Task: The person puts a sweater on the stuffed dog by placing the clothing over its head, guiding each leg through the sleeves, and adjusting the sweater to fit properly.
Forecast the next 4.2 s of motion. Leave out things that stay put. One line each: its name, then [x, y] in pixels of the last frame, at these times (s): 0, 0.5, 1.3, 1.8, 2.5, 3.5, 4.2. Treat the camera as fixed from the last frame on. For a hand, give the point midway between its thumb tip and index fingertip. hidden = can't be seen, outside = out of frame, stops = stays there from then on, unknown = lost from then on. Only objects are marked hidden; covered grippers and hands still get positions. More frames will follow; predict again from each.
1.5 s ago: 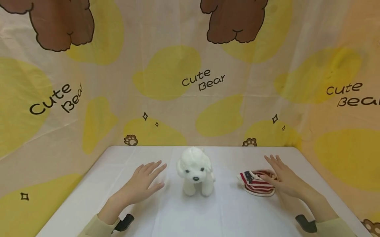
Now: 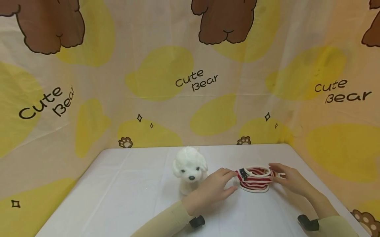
red and white striped sweater: [255, 180] [255, 181] [256, 178] [242, 161] [204, 146] [187, 153] [186, 155]
left hand: [236, 181] [236, 175] [236, 170] [222, 154] [180, 138] [164, 147] [162, 147]
right hand: [268, 172] [264, 175] [269, 171] [260, 155] [221, 139] [199, 144] [202, 145]

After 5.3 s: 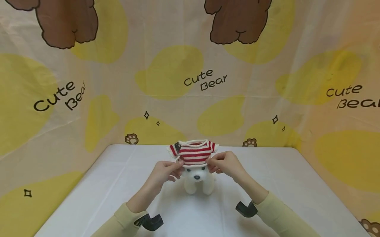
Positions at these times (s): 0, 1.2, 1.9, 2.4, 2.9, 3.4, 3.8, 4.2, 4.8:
red and white striped sweater: [194, 154] [196, 167] [196, 173] [197, 173] [197, 172] [197, 172] [199, 171] stops
left hand: [181, 166] [177, 176] [172, 165] [188, 155] [187, 156] [186, 157] [187, 157] [187, 159] [187, 161]
right hand: [205, 163] [210, 176] [216, 166] [200, 151] [198, 153] [199, 154] [201, 154] [204, 156] [207, 158]

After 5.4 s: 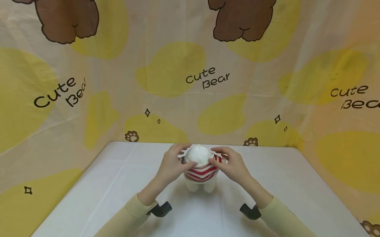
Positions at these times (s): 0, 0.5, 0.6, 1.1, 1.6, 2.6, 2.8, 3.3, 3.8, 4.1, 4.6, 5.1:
red and white striped sweater: [201, 173] [202, 174] [201, 175] [203, 173] [201, 175] [202, 179] [201, 180] [201, 180] [200, 181] [200, 181] [201, 178] [200, 174]
left hand: [192, 155] [198, 157] [199, 157] [198, 157] [199, 157] [200, 162] [198, 161] [197, 160] stops
right hand: [208, 156] [206, 159] [207, 159] [217, 178] [208, 173] [211, 179] [211, 182] [211, 186] [209, 189] [208, 190] [207, 182] [205, 175]

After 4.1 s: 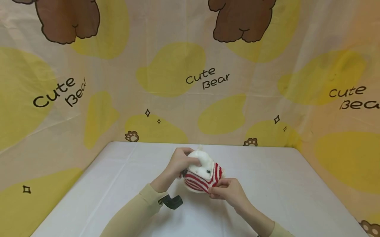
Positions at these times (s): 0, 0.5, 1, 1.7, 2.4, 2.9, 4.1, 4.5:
red and white striped sweater: [201, 182] [201, 178] [201, 175] [201, 173] [202, 184] [200, 181] stops
right hand: [209, 191] [208, 183] [206, 176] [205, 177] [204, 189] [205, 184] [215, 164] [220, 169]

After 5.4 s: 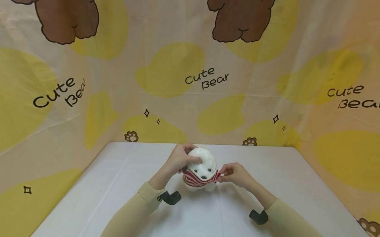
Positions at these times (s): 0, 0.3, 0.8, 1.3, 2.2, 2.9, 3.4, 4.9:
left hand: [198, 157] [199, 157] [199, 158] [200, 153] [186, 162] [178, 169] [177, 172] [179, 175]
right hand: [217, 180] [216, 181] [214, 181] [211, 153] [200, 155] [199, 155] [199, 156] [218, 169]

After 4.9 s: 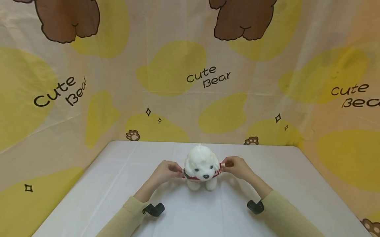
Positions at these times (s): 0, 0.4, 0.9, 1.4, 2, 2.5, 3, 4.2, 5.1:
white stuffed dog: [202, 169] [202, 169] [202, 168] [206, 166] [210, 164] [205, 164] [204, 165] [213, 177] [217, 178]
red and white striped sweater: [200, 180] [199, 180] [199, 180] [206, 177] [210, 174] [206, 171] [205, 169] [207, 172] [210, 167]
left hand: [181, 175] [180, 160] [192, 162] [194, 155] [195, 153] [190, 148] [187, 150] [191, 159] [206, 171]
right hand: [219, 169] [222, 161] [210, 166] [214, 160] [214, 157] [209, 158] [212, 164] [216, 167] [218, 166]

